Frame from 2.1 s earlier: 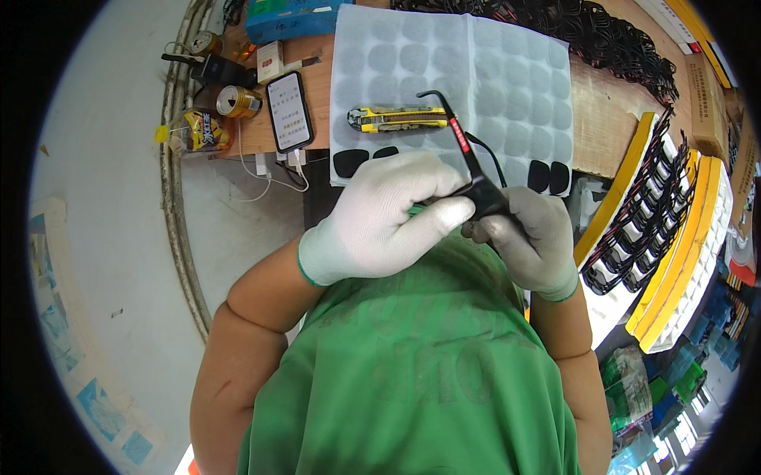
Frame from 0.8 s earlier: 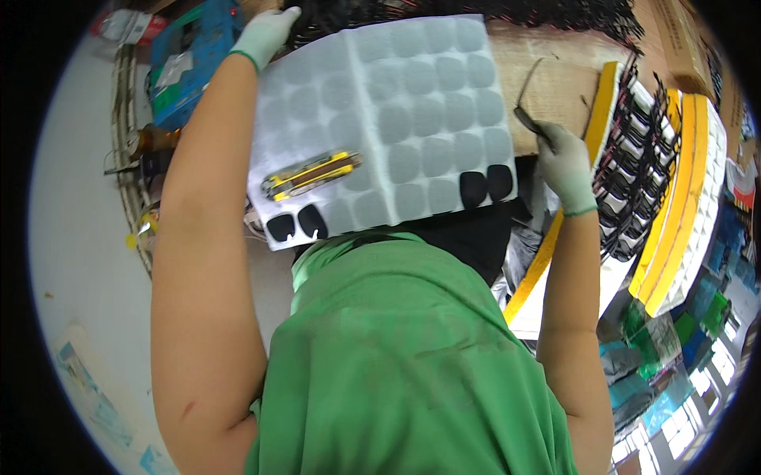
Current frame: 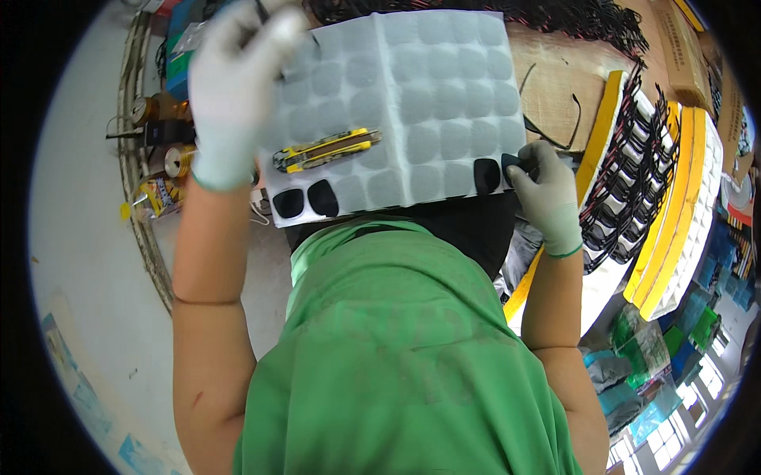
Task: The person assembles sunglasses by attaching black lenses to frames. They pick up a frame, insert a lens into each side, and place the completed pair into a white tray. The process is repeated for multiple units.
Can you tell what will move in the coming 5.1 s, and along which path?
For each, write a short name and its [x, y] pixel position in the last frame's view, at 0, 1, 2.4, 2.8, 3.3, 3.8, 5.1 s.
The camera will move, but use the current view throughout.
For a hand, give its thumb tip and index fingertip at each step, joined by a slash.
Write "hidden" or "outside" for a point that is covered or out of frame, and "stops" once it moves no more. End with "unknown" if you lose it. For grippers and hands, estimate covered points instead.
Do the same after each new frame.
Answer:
black sunglasses with red logo: [271, 26] [340, 273] [393, 255] [377, 287] [384, 227] [397, 205] [387, 263]
black sunglass lens: [514, 166] [486, 211] [394, 259] [384, 306] [388, 232] [402, 211] [406, 296]
left hand: [298, 36]/[290, 16] [324, 290]/[327, 277] [379, 276]/[385, 262] [359, 316]/[372, 303] [364, 258]/[368, 240] [379, 232]/[379, 217] [331, 206]/[306, 183]
right hand: [512, 169]/[523, 156] [501, 214]/[503, 206] [428, 248]/[409, 241] [422, 300]/[423, 279] [416, 227]/[420, 221] [419, 223]/[423, 213] [428, 301]/[440, 281]

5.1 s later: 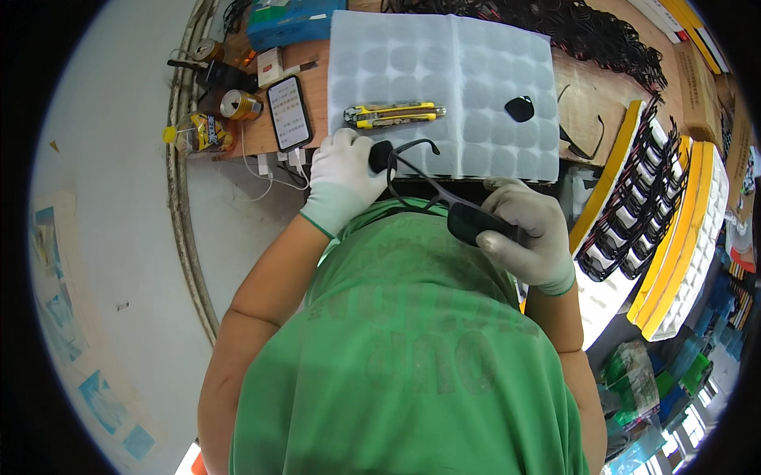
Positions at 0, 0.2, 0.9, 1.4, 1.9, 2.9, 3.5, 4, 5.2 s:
black sunglasses with red logo: [449, 204] [511, 187] [481, 169] [521, 166] [477, 188] [455, 189] [471, 175] [539, 140] [579, 128]
black sunglass lens: [471, 224] [510, 199] [481, 184] [515, 176] hidden hidden hidden hidden hidden
black sunglass lens: hidden hidden [349, 157] [437, 156] [471, 190] [448, 185] [464, 168] hidden hidden
black sunglass lens: [380, 157] [400, 158] hidden hidden [431, 133] stops
left hand: [385, 169]/[366, 144] [395, 167]/[387, 156] [351, 170]/[333, 148] [428, 153]/[419, 141] [450, 186]/[459, 178] [428, 193]/[438, 189] [445, 194]/[437, 190] [448, 166]/[464, 138] outside
right hand: [482, 242]/[493, 228] [505, 220]/[506, 176] [482, 197]/[476, 183] [513, 195]/[502, 182] [479, 215]/[468, 212] [469, 214]/[455, 205] [463, 201]/[473, 203] [551, 166]/[542, 143] [519, 119]/[526, 114]

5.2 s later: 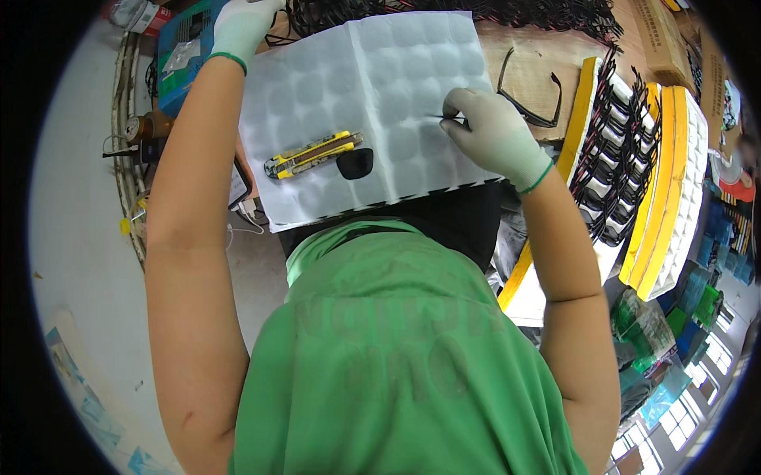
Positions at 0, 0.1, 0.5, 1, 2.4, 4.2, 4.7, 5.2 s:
black sunglasses with red logo: [281, 26] [282, 26] [392, 208] [383, 226] [424, 238] [449, 188] [430, 228] [433, 217]
black sunglass lens: [449, 116] [448, 129] [427, 244] [393, 237] [422, 241] hidden hidden hidden
black sunglass lens: [356, 164] [356, 164] [356, 164] [356, 164] [356, 164] [406, 215] [424, 230] [426, 217]
left hand: [281, 3]/[258, 0] [274, 1]/outside [373, 232]/[372, 203] [371, 254]/[381, 236] [398, 265]/[412, 234] [442, 227]/[415, 193] [411, 244]/[415, 228] [419, 233]/[417, 226]
right hand: [450, 122]/[459, 112] [457, 138]/[463, 129] [439, 246]/[453, 213] [419, 235]/[422, 210] [417, 260]/[422, 245] [443, 230]/[439, 209] [442, 254]/[421, 244] [450, 237]/[432, 223]

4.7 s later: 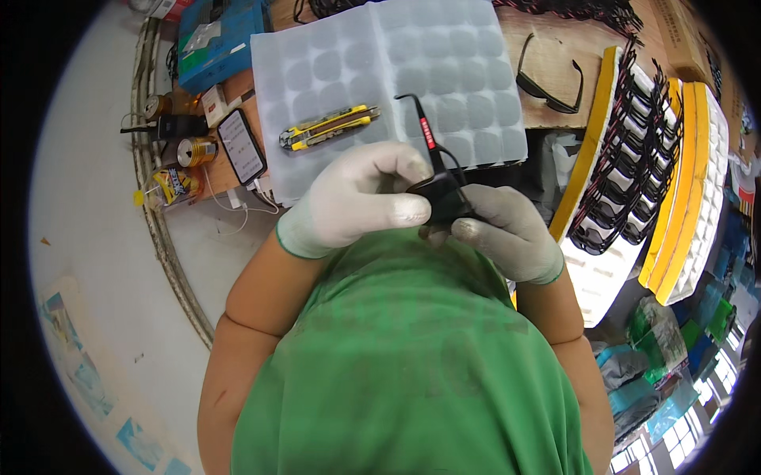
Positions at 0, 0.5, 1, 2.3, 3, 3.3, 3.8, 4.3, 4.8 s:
black sunglasses with red logo: [547, 100] [547, 100] [547, 100] [561, 163] [613, 253] hidden hidden hidden hidden
black sunglasses with red logo: [547, 94] [547, 94] [547, 94] [560, 158] [613, 250] hidden hidden hidden hidden
black sunglasses with red logo: [445, 196] [449, 185] [459, 172] [550, 153] [609, 246] hidden hidden hidden hidden
yellow utility knife: [329, 127] [329, 127] [329, 127] [329, 127] [329, 127] [329, 127] [336, 123] [328, 111] [344, 129]
thin white cover sheet: [389, 93] [389, 93] [389, 93] [389, 93] [389, 93] [389, 93] [391, 85] [423, 207] [674, 268]
black sunglass lens: [438, 196] [440, 184] [451, 168] hidden hidden hidden hidden hidden hidden
left hand: [423, 208]/[429, 194] [433, 199]/[431, 193] [437, 194]/[440, 181] [445, 190]/[456, 166] [506, 236]/[517, 217] [397, 138]/[403, 120] [325, 143]/[316, 110] [311, 133]/[307, 109] [322, 146]/[322, 119]
right hand: [457, 226]/[435, 215] [467, 209]/[447, 195] [462, 191]/[460, 179] [556, 171]/[557, 158] [598, 257]/[606, 239] [607, 256]/[621, 241] [433, 144]/[453, 131] [483, 210]/[475, 160] [651, 267]/[669, 270]

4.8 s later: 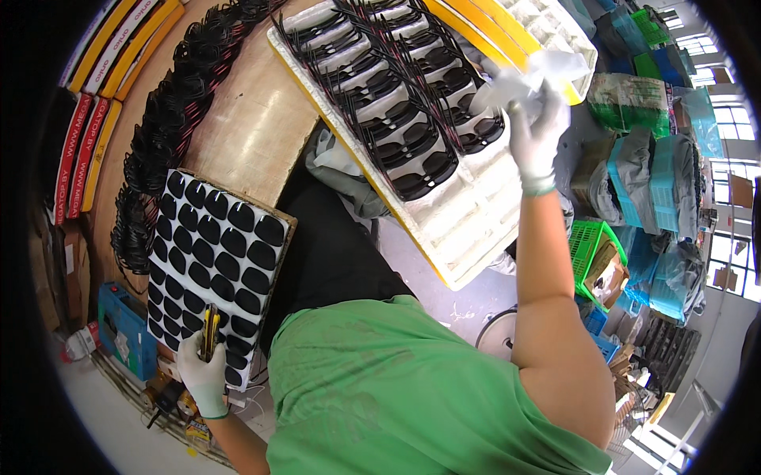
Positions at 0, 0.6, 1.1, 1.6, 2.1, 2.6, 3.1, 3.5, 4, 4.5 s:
black sunglasses with red logo: hidden hidden hidden [95, 290] [172, 343] [224, 367] [194, 366] [180, 368] [197, 362] outside
yellow utility knife: [209, 332] [227, 345] [217, 358] stops
black sunglass lens: hidden [161, 245] [161, 245] [163, 252] [193, 306] [236, 350] [208, 343] [192, 344] [211, 346] outside
left hand: [216, 348]/[200, 336] [239, 359]/[220, 347] [159, 292]/[136, 288] [105, 279]/[109, 274] [206, 336]/[197, 319] [245, 372]/[251, 363] [213, 363]/[219, 353] [208, 363]/[186, 343] [218, 349]/[201, 327] [160, 262]/[148, 259]
right hand: [509, 108]/[527, 86] [502, 60]/[505, 68] [189, 248]/[180, 235] [172, 252]/[166, 240] [210, 305]/[195, 290] [246, 341]/[257, 329] [221, 337]/[228, 332] [212, 348]/[226, 334] [226, 349]/[198, 334] [277, 472]/[265, 459]

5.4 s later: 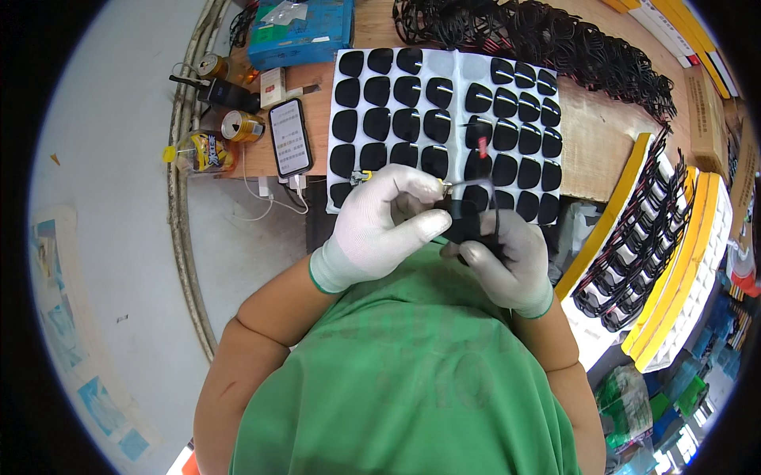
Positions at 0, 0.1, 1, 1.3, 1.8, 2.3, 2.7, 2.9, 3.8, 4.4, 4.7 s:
black sunglasses with red logo: [473, 216] [461, 228] [461, 240] [470, 227] [510, 221] [586, 164] [589, 172] stops
black sunglasses with red logo: hidden hidden hidden hidden hidden hidden [398, 23] [388, 7] [485, 220] [485, 188] [486, 191]
black sunglass lens: [454, 220] [456, 227] [456, 236] [466, 224] [500, 212] hidden hidden hidden hidden hidden hidden
black sunglass lens: [478, 99] [478, 99] [478, 99] [478, 99] [478, 99] [478, 99] [478, 99] [478, 99] [488, 216] [494, 188] [492, 182]
left hand: [437, 222]/[438, 198] [432, 232]/[437, 207] [437, 252]/[433, 238] [451, 240]/[441, 226] [483, 230]/[471, 224] [406, 11]/[396, 6] [403, 13]/[402, 18] outside [472, 234]/[474, 230] [465, 206]/[469, 203] [474, 217]/[486, 181]
right hand: [465, 246]/[461, 231] [462, 257]/[457, 258] [477, 261]/[470, 255] [480, 239]/[472, 237] [494, 237]/[506, 233] [581, 171]/[584, 170] [494, 124]/[503, 104] [478, 109]/[489, 95] [515, 217]/[503, 218] [504, 205]/[496, 211] [492, 211]/[494, 218]

